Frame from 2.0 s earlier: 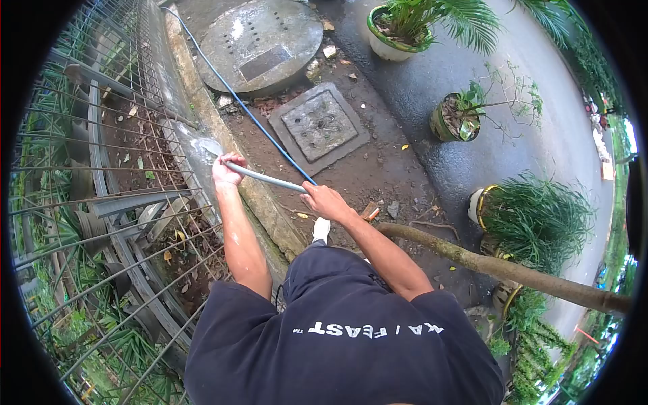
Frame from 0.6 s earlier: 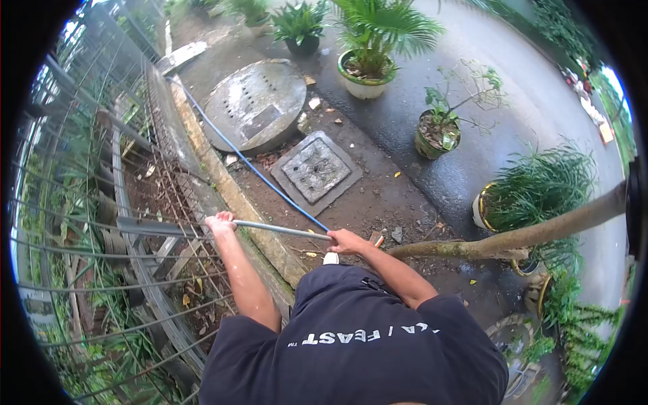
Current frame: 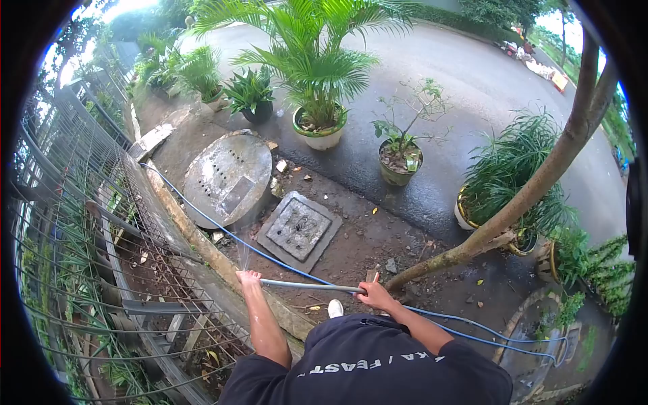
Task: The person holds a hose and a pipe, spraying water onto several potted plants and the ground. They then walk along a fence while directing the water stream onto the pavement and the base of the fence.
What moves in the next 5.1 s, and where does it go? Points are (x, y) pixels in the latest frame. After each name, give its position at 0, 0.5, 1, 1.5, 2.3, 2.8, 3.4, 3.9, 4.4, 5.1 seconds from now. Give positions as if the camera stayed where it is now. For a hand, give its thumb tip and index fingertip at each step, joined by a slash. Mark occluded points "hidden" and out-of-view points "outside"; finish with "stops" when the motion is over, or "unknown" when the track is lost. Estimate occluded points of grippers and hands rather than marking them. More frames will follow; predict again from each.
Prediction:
grey and blue garden hose: (309, 287) (310, 301) (291, 302) (288, 296) (294, 301) (292, 300) (335, 273) (356, 281) (368, 282) (370, 280)
left hand: (242, 270)/(246, 274) (235, 290)/(240, 293) (212, 295)/(215, 298) (213, 292)/(218, 294) (218, 276)/(223, 276) (226, 264)/(234, 265) (325, 216)/(325, 229) (285, 200)/(290, 213) (294, 199)/(298, 214) (271, 185)/(277, 201)
right hand: (357, 294)/(363, 292) (358, 301)/(363, 297) (345, 304)/(348, 299) (340, 300)/(344, 295) (536, 373)/(516, 361) (531, 384)/(522, 380) (338, 302)/(341, 281) (407, 310)/(410, 310) (432, 301)/(434, 310) (431, 306)/(434, 317)

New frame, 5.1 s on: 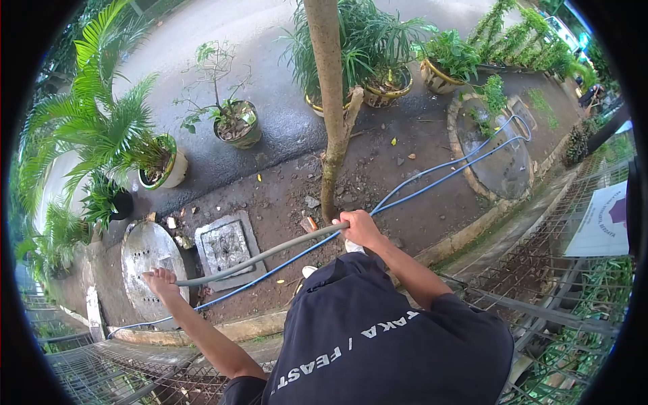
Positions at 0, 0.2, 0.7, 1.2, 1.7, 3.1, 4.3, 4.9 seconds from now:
grey and blue garden hose: (261, 257) (273, 264) (274, 269) (251, 274) (247, 276) (227, 289) (145, 254) (118, 225)
left hand: (142, 270)/(155, 275) (165, 270)/(178, 274) (174, 269)/(185, 275) (158, 259)/(169, 266) (156, 261)/(168, 266) (144, 271)/(153, 277) (98, 242)/(102, 248) (82, 217)/(84, 221)
right hand: (336, 222)/(349, 226) (334, 230)/(343, 230) (337, 232)/(346, 232) (317, 240)/(329, 240) (311, 240)/(324, 240) (293, 255)/(305, 255) (193, 239)/(195, 237) (159, 225)/(163, 225)

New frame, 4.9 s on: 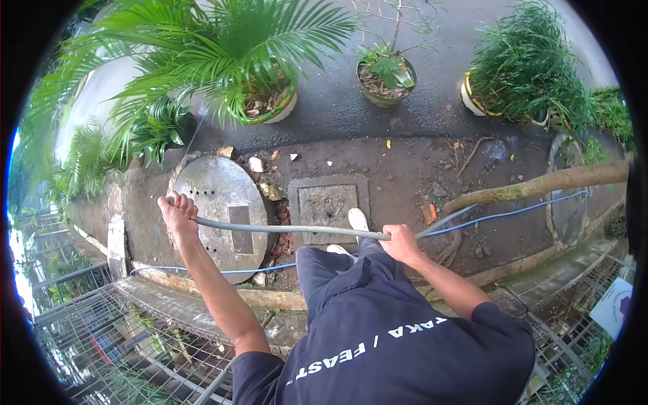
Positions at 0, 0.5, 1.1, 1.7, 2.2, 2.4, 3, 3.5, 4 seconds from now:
grey and blue garden hose: (292, 229) (262, 223) (274, 237) (301, 241) (310, 237) (307, 228) (317, 230) (330, 223) (323, 229)
left hand: (168, 192)/(177, 202) (155, 171)/(162, 183) (204, 154)/(208, 168) (232, 153)/(237, 167) (230, 144)/(235, 158) (190, 149)/(199, 164) (234, 144)/(241, 161) (258, 128)/(258, 137) (247, 139)/(253, 156)
right hand: (382, 237)/(389, 239) (363, 238)/(371, 245) (355, 255)/(363, 262) (379, 243)/(390, 249) (387, 244)/(398, 250) (390, 245)/(401, 252) (395, 237)/(407, 243) (396, 232)/(407, 238) (395, 231)/(407, 237)

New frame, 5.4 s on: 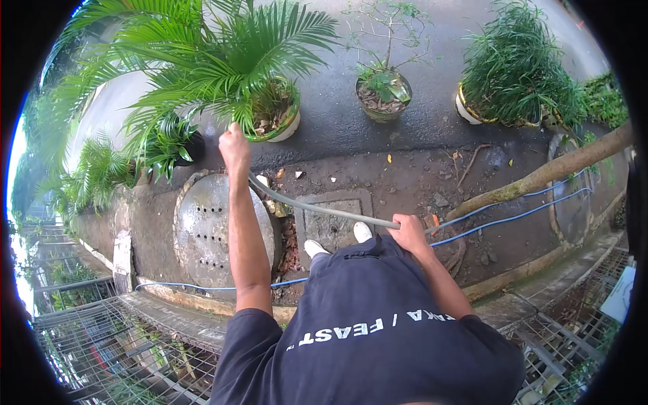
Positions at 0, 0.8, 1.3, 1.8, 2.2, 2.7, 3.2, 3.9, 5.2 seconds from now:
grey and blue garden hose: (316, 209) (315, 207) (312, 219) (306, 223) (271, 221) (170, 277) (145, 304) (104, 253) (94, 242)
left hand: (235, 127)/(245, 141) (225, 131)/(237, 145) (247, 139)/(250, 152) (233, 150)/(236, 162) (196, 155)/(203, 166) (116, 254)/(123, 262) (107, 290)/(111, 295) (81, 239)/(82, 244) (64, 219)/(66, 224)
right hand: (389, 225)/(399, 228) (390, 221)/(401, 227) (382, 224)/(394, 230) (378, 226)/(390, 230) (347, 228)/(359, 231) (201, 275)/(210, 271) (164, 293)/(171, 289) (118, 258)/(123, 258) (144, 261)/(150, 268)

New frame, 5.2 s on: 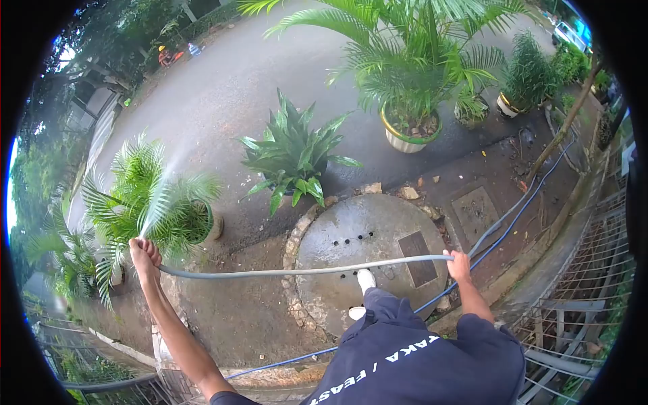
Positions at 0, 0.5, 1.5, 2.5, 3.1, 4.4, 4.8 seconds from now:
grey and blue garden hose: (304, 271) (320, 278) (243, 293) (250, 290) (267, 308) (215, 314) (223, 301)
left hand: (135, 236)/(144, 249) (162, 211)/(168, 225) (139, 231)/(143, 240) (138, 239)/(141, 250) (123, 245)/(130, 255) (127, 251)/(131, 260) (125, 253)/(128, 260)
right hand: (446, 252)/(453, 260) (442, 280)/(446, 288) (377, 313)/(385, 321) (368, 322)/(374, 325) (385, 334)/(391, 335) (321, 334)/(329, 340) (329, 343)/(338, 346)

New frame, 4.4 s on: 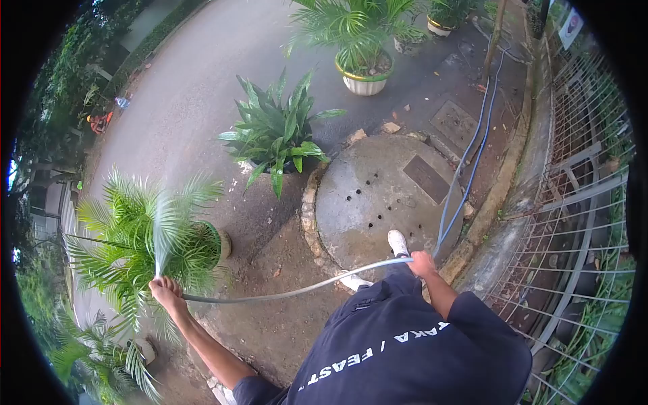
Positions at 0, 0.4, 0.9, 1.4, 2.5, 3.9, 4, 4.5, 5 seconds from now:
grey and blue garden hose: (299, 292) (300, 270) (322, 246) (329, 245) (343, 277) (260, 341) (260, 338) (271, 322) (290, 289)
left hand: (154, 277)/(163, 284) (151, 282)/(159, 289) (151, 272)/(161, 280) (166, 250)/(176, 259) (171, 290)/(183, 298) (167, 341)/(175, 346) (169, 344)/(178, 349) (155, 318)/(162, 323) (170, 285)/(177, 293)
right hand: (405, 258)/(414, 261) (416, 265)/(424, 265) (426, 240)/(433, 242) (435, 241)/(438, 242) (433, 237)/(441, 237) (355, 316)/(367, 315) (354, 312)/(366, 312) (372, 303)/(383, 303) (388, 299)/(398, 300)

